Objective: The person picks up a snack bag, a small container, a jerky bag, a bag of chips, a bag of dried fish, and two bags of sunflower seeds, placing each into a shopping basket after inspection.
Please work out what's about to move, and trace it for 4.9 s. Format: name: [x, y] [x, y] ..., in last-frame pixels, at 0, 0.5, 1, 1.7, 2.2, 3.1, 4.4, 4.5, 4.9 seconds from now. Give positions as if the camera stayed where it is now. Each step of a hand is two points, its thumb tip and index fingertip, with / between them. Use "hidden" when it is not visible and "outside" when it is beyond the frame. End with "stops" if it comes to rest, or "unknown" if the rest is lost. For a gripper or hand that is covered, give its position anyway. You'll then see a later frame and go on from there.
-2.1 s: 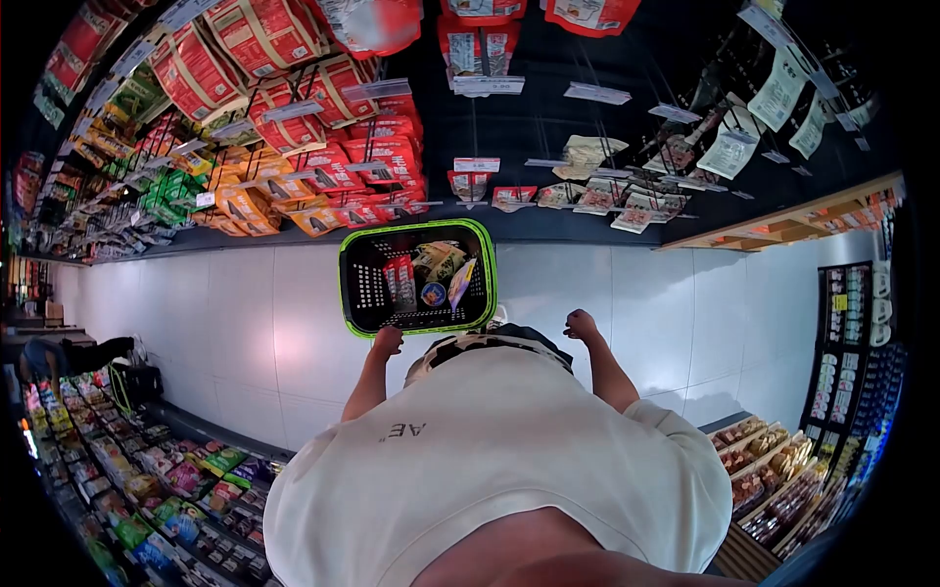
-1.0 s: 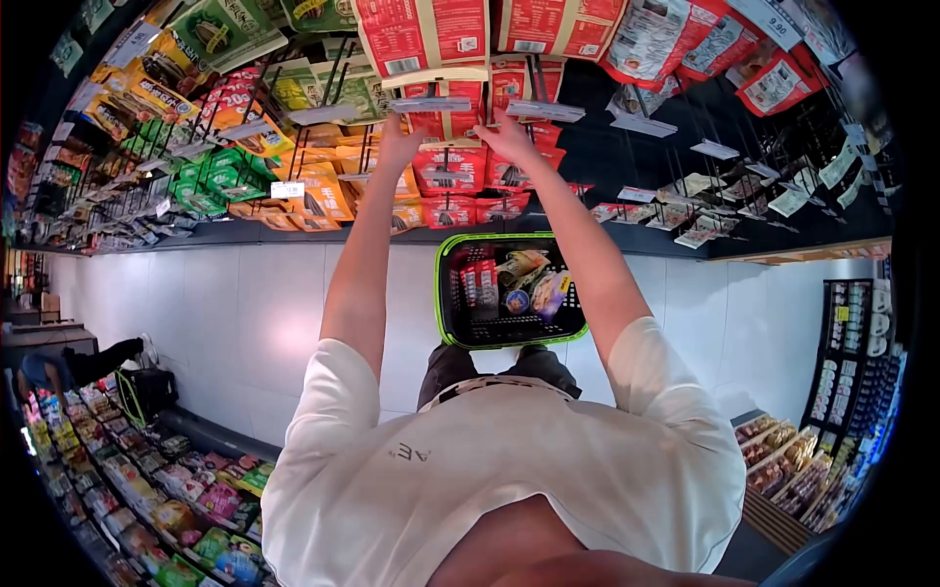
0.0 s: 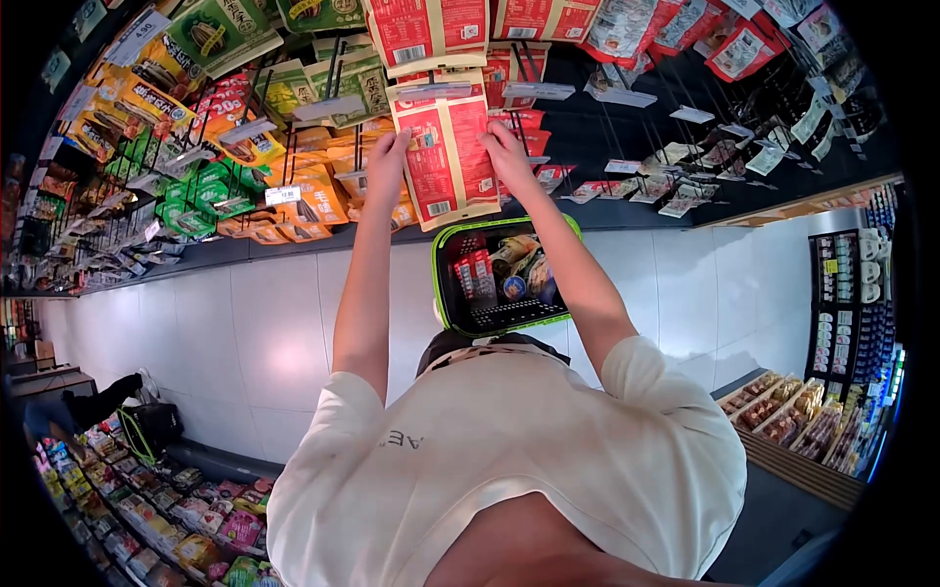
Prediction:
red and tan sunflower seed bag: [448, 153] [480, 221] [507, 215] [529, 254] [504, 290] [501, 303] stops
left hand: [405, 133]/[410, 146] [448, 205]/[459, 203] [480, 202]/[483, 197] [545, 258]/[546, 259] [506, 291]/[502, 292] [460, 327]/[458, 331] [409, 352]/[410, 346] [402, 356]/[401, 344] [373, 342]/[374, 325]
right hand: [482, 137]/[488, 140] [534, 210]/[531, 212] [591, 240]/[572, 221] [600, 250]/[600, 230] [534, 286]/[530, 282] [519, 312]/[517, 311] [559, 325]/[559, 329] [553, 325]/[554, 329] [518, 312]/[520, 318]

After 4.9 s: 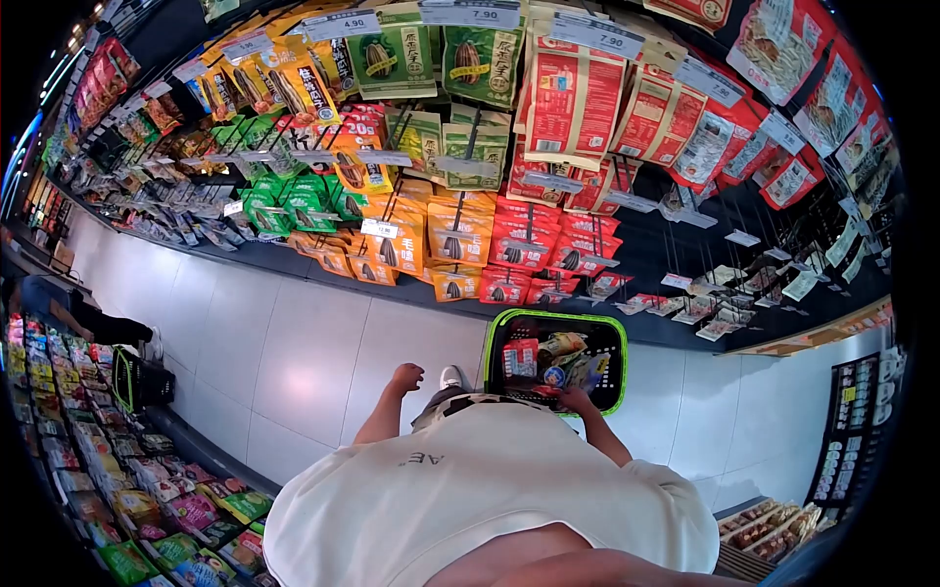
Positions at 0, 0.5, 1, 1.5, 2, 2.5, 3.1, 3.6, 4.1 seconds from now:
green sunflower seed bag: [391, 56] [391, 56] [396, 51] [403, 68] [387, 84] [397, 205] [472, 240] [524, 261] [565, 305]
left hand: [417, 388]/[423, 374] [376, 230]/[382, 225] [371, 76]/[340, 68] [357, 83]/[365, 92] [316, 99]/[336, 95] [339, 220]/[352, 206] [423, 258]/[437, 250] [512, 301]/[523, 288] [560, 313]/[566, 315]
right hand: [559, 395]/[559, 401] [492, 266]/[481, 262] [414, 87]/[441, 65] [416, 65]/[430, 65] [395, 75]/[398, 74] [415, 216]/[415, 210] [521, 277]/[511, 267] [572, 307]/[563, 299] [608, 352]/[588, 345]

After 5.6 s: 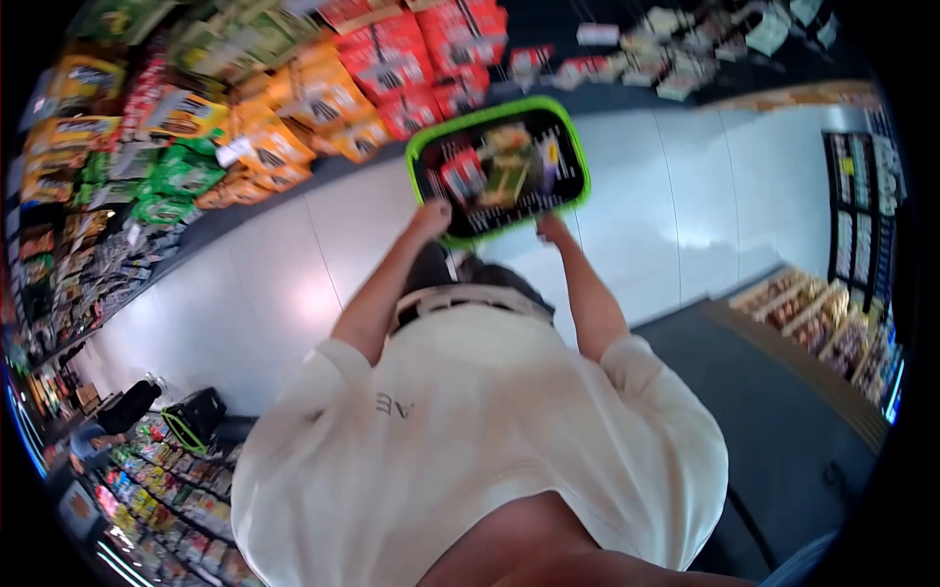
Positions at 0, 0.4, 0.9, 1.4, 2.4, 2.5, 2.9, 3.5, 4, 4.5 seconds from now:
left hand: [448, 214]/[446, 214] [370, 268]/[369, 268] [341, 279]/[339, 271] [311, 259]/[310, 254] [264, 270]/[269, 268] [264, 273]/[269, 271] [260, 292]/[265, 290] [159, 260]/[165, 252] [61, 198]/[60, 193] [58, 188]/[63, 183]
right hand: [533, 229]/[537, 229] [526, 247]/[524, 250] [492, 232]/[491, 235] [457, 237]/[462, 233] [409, 221]/[412, 227] [405, 213]/[404, 221] [371, 197]/[376, 201] [149, 203]/[151, 208] [72, 195]/[71, 169] [63, 171]/[67, 151]

